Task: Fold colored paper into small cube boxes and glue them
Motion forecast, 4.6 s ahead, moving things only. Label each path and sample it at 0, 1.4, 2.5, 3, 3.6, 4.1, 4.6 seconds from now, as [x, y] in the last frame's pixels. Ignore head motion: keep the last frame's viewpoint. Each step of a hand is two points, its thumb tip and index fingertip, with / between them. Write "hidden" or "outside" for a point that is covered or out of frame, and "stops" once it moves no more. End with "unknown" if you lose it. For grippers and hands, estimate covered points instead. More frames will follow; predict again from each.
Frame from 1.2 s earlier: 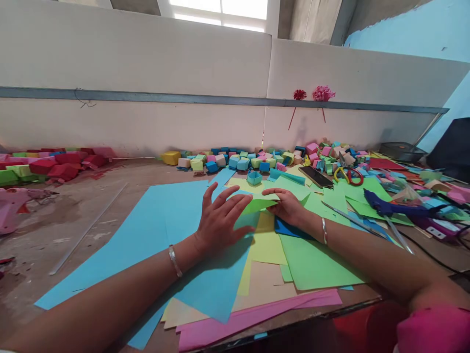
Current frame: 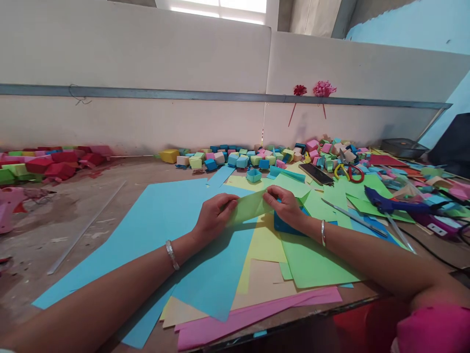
small light green paper square: [250, 206] [248, 224] [251, 223] [252, 224] [248, 225] [249, 225] [253, 223]
left hand: [236, 202]/[240, 202] [231, 217]/[241, 215] [249, 217]/[252, 219] [246, 220]/[250, 219] [245, 219]/[248, 223] stops
right hand: [264, 194]/[268, 202] [265, 212]/[263, 214] [265, 212]/[258, 214] [264, 208]/[257, 216] [267, 229]/[260, 238] [268, 229]/[262, 236] [282, 242]/[285, 253]

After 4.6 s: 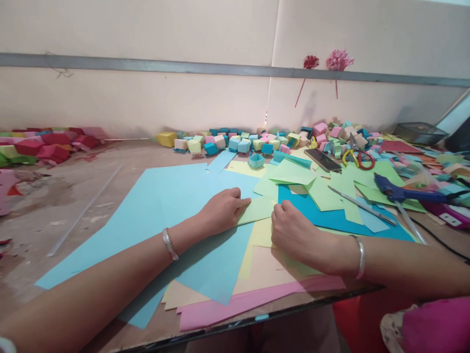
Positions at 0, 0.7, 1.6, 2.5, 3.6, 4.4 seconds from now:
small light green paper square: [255, 210] [253, 209] [243, 213] [243, 213] [237, 199] [244, 190]
left hand: [249, 205]/[249, 209] [249, 206]/[247, 210] [241, 205]/[252, 203] [242, 207]/[251, 203] [213, 165]/[226, 170] [245, 195]/[247, 189]
right hand: [285, 229]/[287, 240] [261, 230]/[261, 236] [247, 228]/[226, 227] [250, 227]/[239, 228] [265, 198]/[261, 203] [257, 191]/[254, 197]

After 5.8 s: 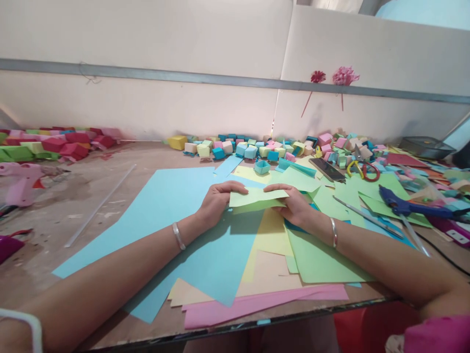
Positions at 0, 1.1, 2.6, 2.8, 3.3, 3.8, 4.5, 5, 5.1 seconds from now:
small light green paper square: [256, 200] [257, 194] [255, 210] [256, 211] [261, 212] stops
left hand: [239, 196]/[246, 194] [244, 192]/[250, 192] [242, 204]/[250, 207] [240, 204]/[249, 210] [256, 204]/[251, 213] [257, 207]/[254, 207] [255, 221]/[262, 209] [256, 224]/[261, 213] [256, 225]/[261, 212]
right hand: [271, 196]/[265, 190] [270, 190]/[266, 190] [271, 202]/[268, 204] [270, 202]/[268, 205] [270, 202]/[269, 206] [271, 203]/[269, 206] [267, 201]/[267, 202] [255, 219]/[263, 216] [258, 221]/[264, 216]

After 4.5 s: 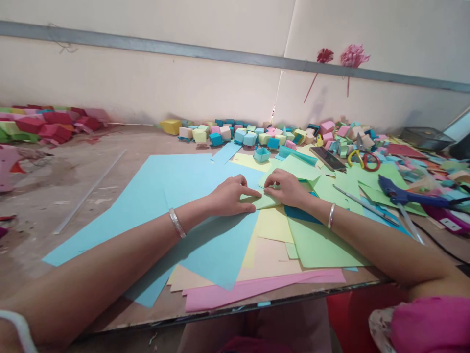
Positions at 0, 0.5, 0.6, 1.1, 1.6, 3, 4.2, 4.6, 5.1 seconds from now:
small light green paper square: [262, 200] [259, 202] [259, 202] [263, 200] [255, 201] [255, 190] [246, 185] [249, 191] [245, 189]
left hand: [255, 208]/[261, 197] [255, 212]/[260, 201] [255, 212]/[260, 200] [255, 211]/[261, 196] [248, 211]/[255, 196] [241, 178]/[250, 179] [234, 179]/[227, 160] [229, 183]/[239, 184] [227, 209]/[240, 211]
right hand: [267, 190]/[267, 190] [254, 207]/[262, 204] [257, 208]/[263, 204] [282, 202]/[279, 204] [268, 208]/[264, 206] [268, 181]/[266, 176] [266, 195]/[258, 195] [264, 208]/[264, 212] [257, 201]/[264, 205]

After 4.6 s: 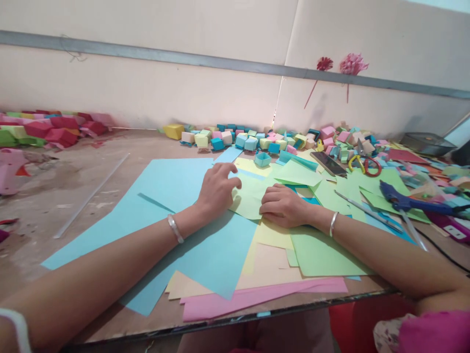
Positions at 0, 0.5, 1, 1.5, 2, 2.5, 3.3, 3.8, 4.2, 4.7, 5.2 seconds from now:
small light green paper square: [249, 196] [245, 194] [240, 195] [240, 195] [241, 194] [242, 194] [244, 194] [246, 195] [244, 192] [240, 191] [246, 195]
left hand: [229, 187]/[240, 189] [227, 214]/[240, 216] [230, 218]/[242, 221] [233, 219]/[237, 227] [241, 230]/[246, 220] [242, 230]/[245, 221] [240, 228]/[244, 220] [239, 229]/[234, 229] [242, 225]/[244, 219] [237, 219]/[238, 221] [238, 219]/[243, 210]
right hand: [264, 213]/[264, 217] [257, 207]/[264, 210] [253, 202]/[263, 207] [254, 202]/[263, 206] [253, 202]/[262, 206] [260, 204]/[265, 203] [267, 203]/[261, 211] [274, 199]/[274, 206] [273, 196]/[271, 200] [272, 187]/[256, 184] [268, 194]/[259, 197]

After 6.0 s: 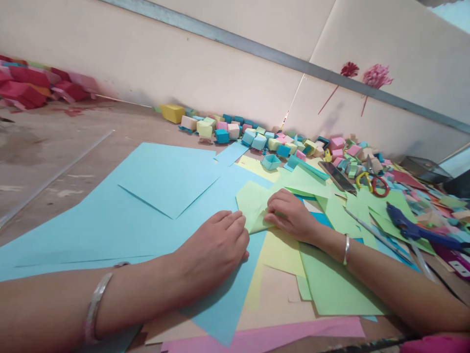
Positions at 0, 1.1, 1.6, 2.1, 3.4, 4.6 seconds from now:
small light green paper square: [255, 206] [253, 206] [254, 205] [257, 206] [257, 206] [250, 197]
left hand: [244, 248]/[244, 245] [245, 241]/[253, 239] [244, 248]/[250, 239] [246, 245]/[253, 238] [248, 231]/[249, 236] [234, 212]/[227, 213]
right hand: [264, 216]/[271, 219] [265, 218]/[273, 222] [267, 215]/[271, 217] [274, 230]/[274, 219] [285, 206]/[279, 209] [269, 219]/[263, 207]

